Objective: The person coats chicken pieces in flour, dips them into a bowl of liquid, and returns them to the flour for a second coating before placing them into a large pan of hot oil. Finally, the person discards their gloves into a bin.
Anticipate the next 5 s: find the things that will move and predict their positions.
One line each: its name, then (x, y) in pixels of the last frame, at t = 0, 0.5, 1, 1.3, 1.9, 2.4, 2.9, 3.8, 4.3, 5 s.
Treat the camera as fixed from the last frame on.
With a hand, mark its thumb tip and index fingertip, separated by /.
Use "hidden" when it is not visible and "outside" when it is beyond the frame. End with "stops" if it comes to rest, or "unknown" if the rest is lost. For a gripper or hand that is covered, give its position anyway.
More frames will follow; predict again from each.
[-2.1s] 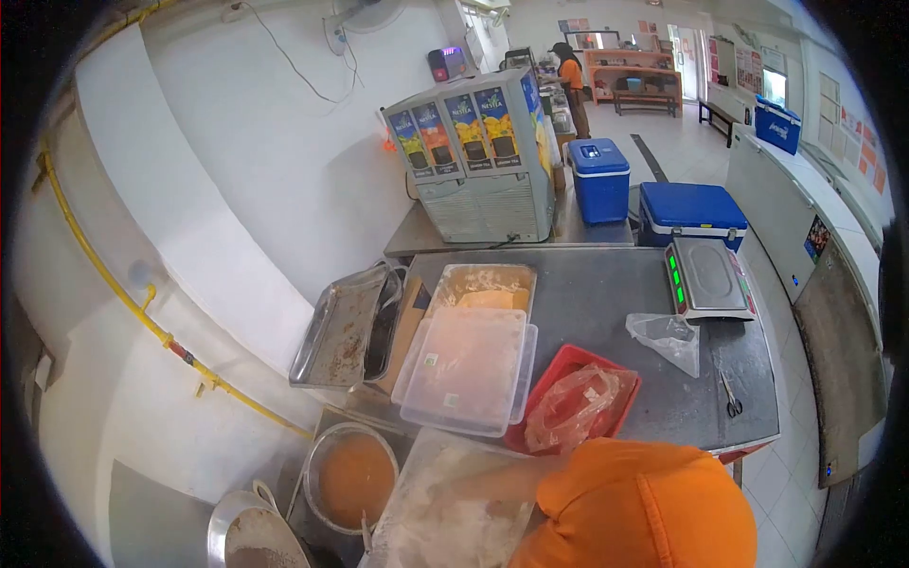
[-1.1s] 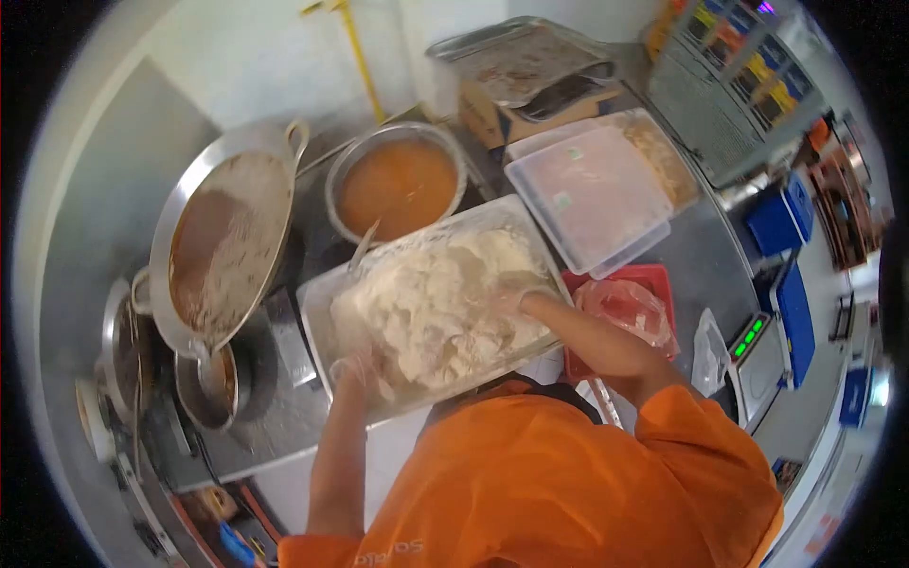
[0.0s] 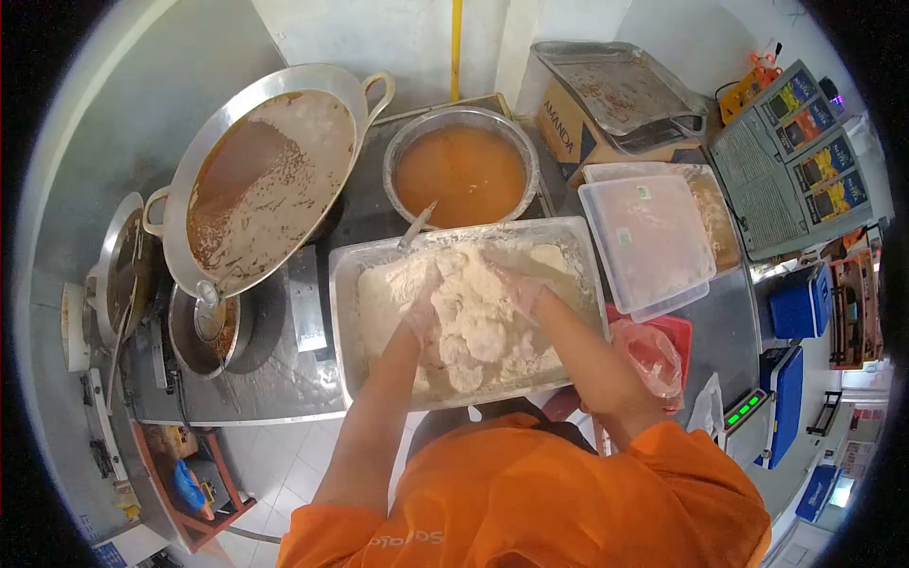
pile of floured chicken pieces: (469, 312) (462, 329) (462, 328) (453, 310) (452, 314) (465, 312) (478, 313) (475, 316) (468, 332) (469, 316)
left hand: (433, 277)/(449, 281) (453, 349)/(450, 324) (419, 327)/(426, 336) (440, 344)/(435, 328) (429, 314)/(437, 325) (396, 273)/(427, 281) (420, 296)/(427, 301) (439, 273)/(448, 279) (421, 299)/(450, 314) (421, 294)/(430, 296)
right hand: (489, 270)/(484, 265) (483, 336)/(490, 331) (514, 339)/(502, 324) (473, 346)/(474, 321) (472, 323)/(469, 327) (505, 266)/(510, 260) (516, 283)/(517, 280) (487, 274)/(478, 271) (516, 318)/(513, 306) (496, 275)/(495, 271)

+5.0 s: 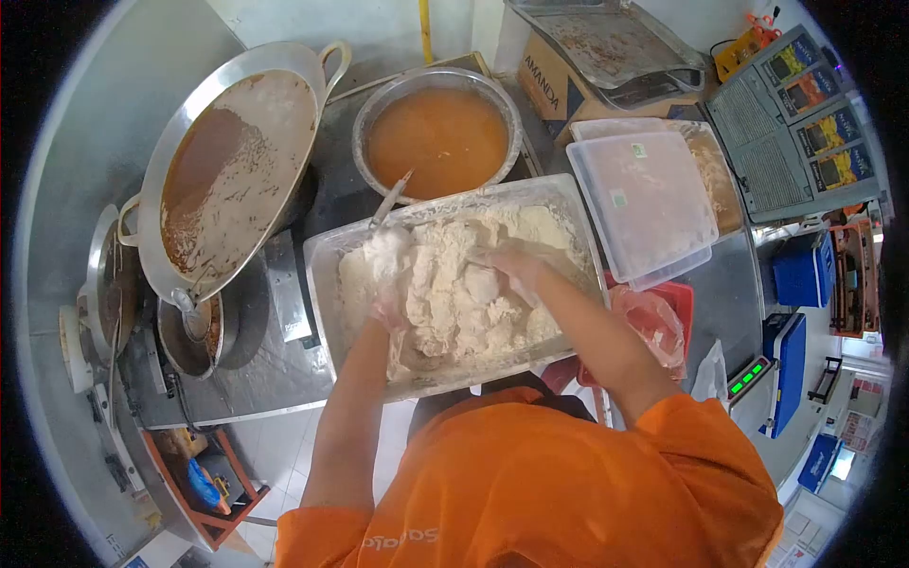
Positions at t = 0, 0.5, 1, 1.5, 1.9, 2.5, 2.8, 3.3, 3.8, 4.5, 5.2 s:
pile of floured chicken pieces: (454, 291) (457, 295) (451, 294) (444, 295) (449, 301) (444, 302) (442, 301) (463, 329) (456, 347) stops
floured chicken piece: hidden hidden hidden hidden hidden hidden hidden (494, 270) (432, 277) (429, 170) (440, 125)
left hand: (401, 272)/(413, 272) (410, 283)/(419, 285) (430, 310)/(418, 294) (420, 313)/(417, 282) (416, 347)/(404, 336) (394, 315)/(400, 311) (416, 311)/(418, 310) (402, 311)/(380, 307) (428, 299)/(416, 287) (387, 342)/(367, 336) (393, 315)/(384, 314)
right hand: (479, 247)/(480, 241) (528, 309)/(510, 281) (480, 293)/(476, 276) (463, 247)/(458, 245) (493, 305)/(492, 301) (507, 328)/(515, 310) (474, 315)/(481, 305) (484, 278)/(484, 259) (433, 297)/(433, 274) (435, 152)/(429, 147) (495, 242)/(493, 232)

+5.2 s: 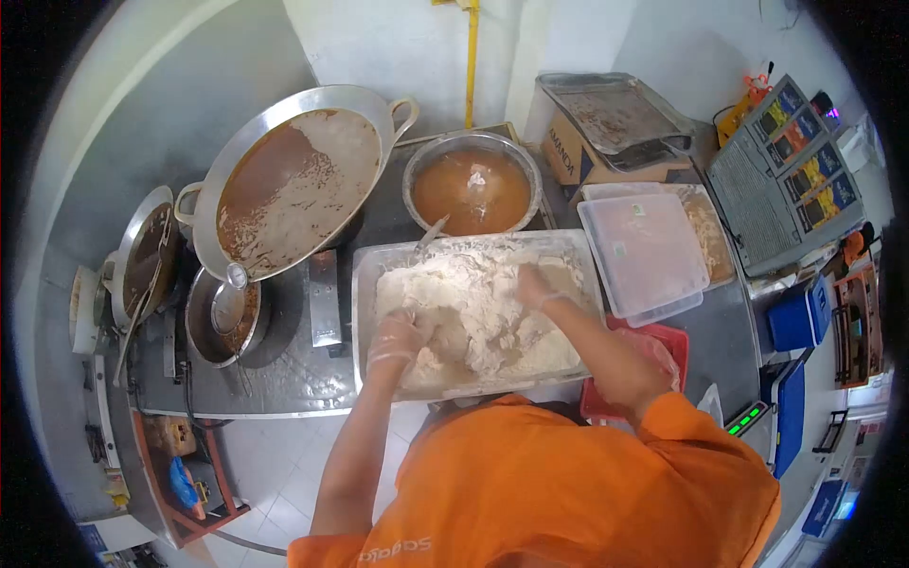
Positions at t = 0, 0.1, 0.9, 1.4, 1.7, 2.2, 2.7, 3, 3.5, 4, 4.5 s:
floured chicken piece: hidden (520, 285) (485, 221) (482, 191) (490, 188) (490, 188) (490, 188) (490, 188) hidden hidden hidden
floured chicken piece: hidden hidden hidden hidden hidden (529, 323) (491, 296) (501, 208) (474, 207) stops
left hand: (426, 324)/(417, 323) (433, 318)/(424, 317) (431, 358)/(414, 332) (430, 306)/(416, 300) (423, 316)/(416, 316) (457, 311)/(454, 306) (449, 318)/(446, 309) (466, 334)/(461, 330) (438, 333)/(429, 326) (432, 311)/(430, 296) (430, 341)/(418, 326)
right hand: (514, 282)/(512, 273) (513, 280)/(511, 270) (500, 212)/(493, 207) (486, 205)/(484, 200) (524, 323)/(531, 314) (530, 333)/(542, 320) (494, 307)/(489, 293) (502, 213)/(499, 204) (478, 267)/(485, 264) (475, 294)/(473, 277) (493, 285)/(489, 277)

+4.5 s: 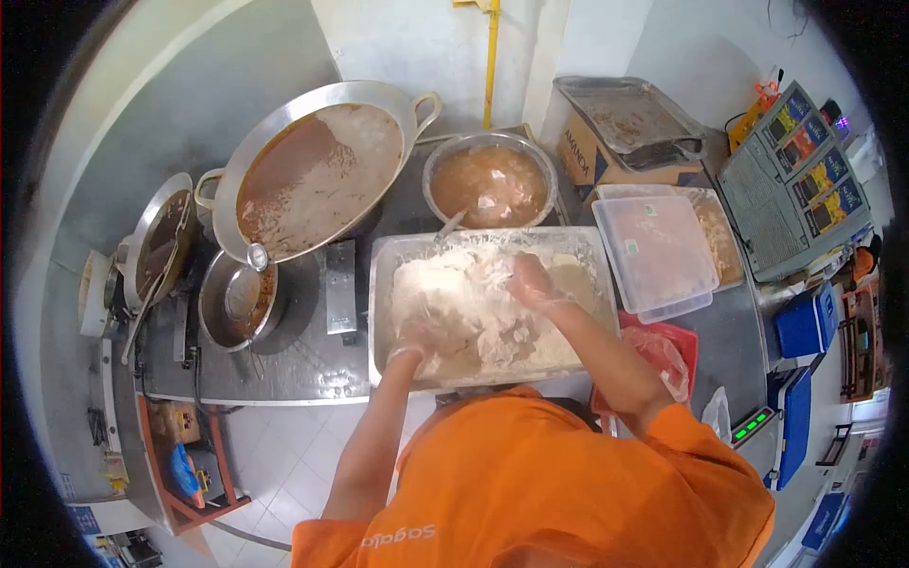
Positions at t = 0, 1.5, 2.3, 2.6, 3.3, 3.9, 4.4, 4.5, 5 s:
floured chicken piece: (497, 275) (513, 187) hidden hidden hidden hidden hidden hidden hidden
floured chicken piece: hidden (493, 289) (496, 190) (509, 186) stops
floured chicken piece: hidden hidden hidden hidden (484, 276) (495, 292) (485, 206) stops
left hand: (445, 330)/(433, 316) (478, 308)/(473, 289) (450, 286)/(427, 266) (460, 290)/(444, 276) (428, 283)/(434, 284) (438, 300)/(443, 303) (482, 306)/(469, 284) (481, 310)/(466, 285) (467, 305)/(448, 290)
right hand: (510, 275)/(505, 268) (499, 299)/(497, 281) (509, 192)/(514, 189) (492, 244)/(494, 244) (488, 275)/(488, 267) (490, 292)/(487, 287) (498, 202)/(493, 196) (492, 215)/(490, 211) (495, 341)/(494, 339)

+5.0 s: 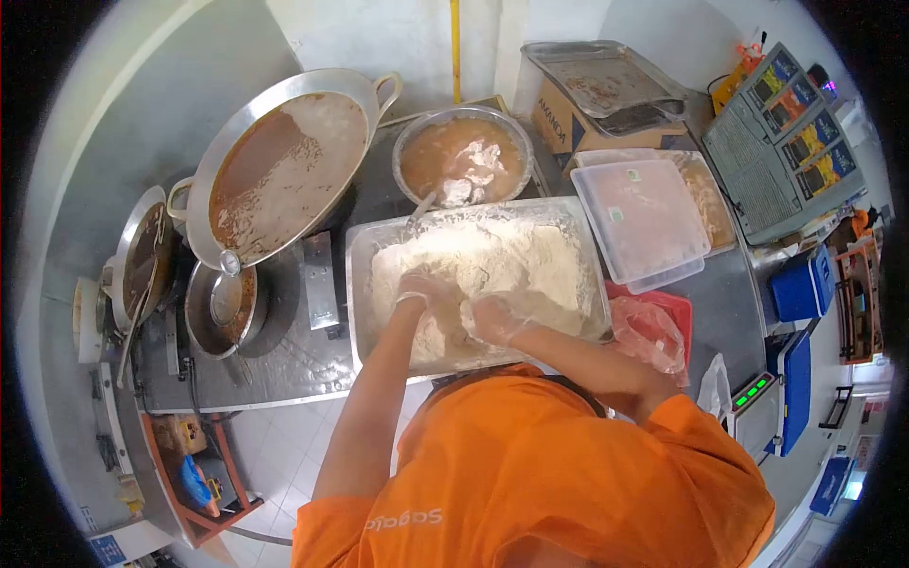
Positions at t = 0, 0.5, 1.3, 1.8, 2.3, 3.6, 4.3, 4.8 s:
floured chicken piece: (472, 315) (471, 275) (452, 172) (458, 179) stops
floured chicken piece: hidden hidden hidden hidden (491, 309) (480, 161) hidden hidden
left hand: (448, 287)/(427, 273) (433, 292)/(429, 283) (479, 296)/(460, 271) (462, 284)/(446, 275) (451, 282)/(447, 276) (487, 327)/(477, 306) (482, 279)/(484, 260) (458, 277)/(445, 272)
right hand: (478, 322)/(478, 320) (478, 289)/(467, 270) (459, 160)/(454, 154) (501, 285)/(507, 283) (500, 314)/(499, 308) (488, 152)/(491, 153) (508, 288)/(524, 263) (499, 292)/(501, 282)

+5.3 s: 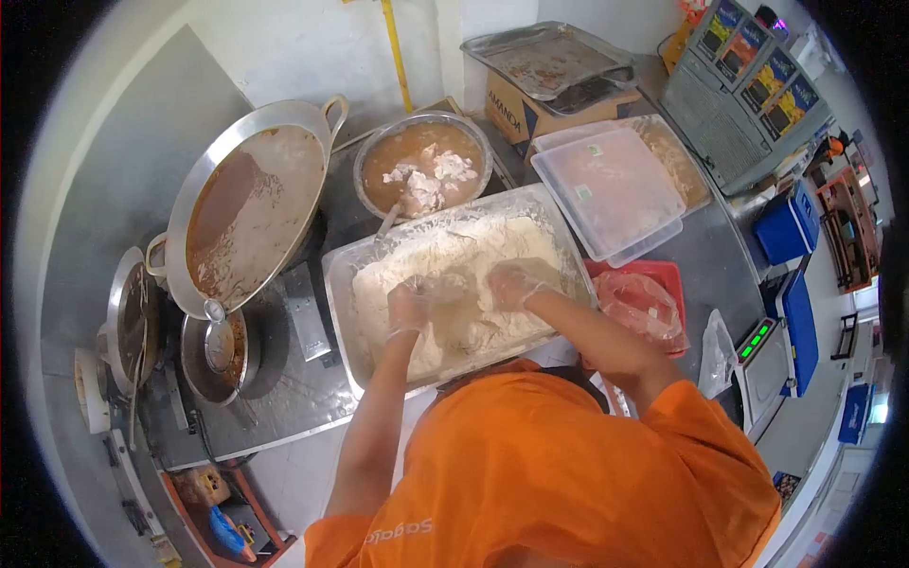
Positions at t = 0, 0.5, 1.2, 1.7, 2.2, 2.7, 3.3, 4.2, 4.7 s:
floured chicken piece: (489, 291) (467, 278) (459, 175) (416, 157) (435, 157) (435, 157) (435, 157) hidden hidden
floured chicken piece: hidden hidden hidden hidden (458, 251) (461, 276) (481, 184) (431, 149) (431, 149)
left hand: (434, 287)/(429, 288) (458, 284)/(449, 284) (470, 339)/(475, 331) (449, 324)/(446, 307) (427, 294)/(411, 291) (458, 288)/(444, 273) (490, 297)/(484, 283) (388, 343)/(370, 330) (390, 344)/(368, 333)
right hand: (499, 301)/(500, 291) (472, 287)/(473, 280) (459, 174)/(465, 165) (422, 160)/(424, 161) (451, 258)/(461, 245) (461, 285)/(453, 273) (489, 186)/(485, 175) (405, 187)/(407, 177) (423, 209)/(424, 203)

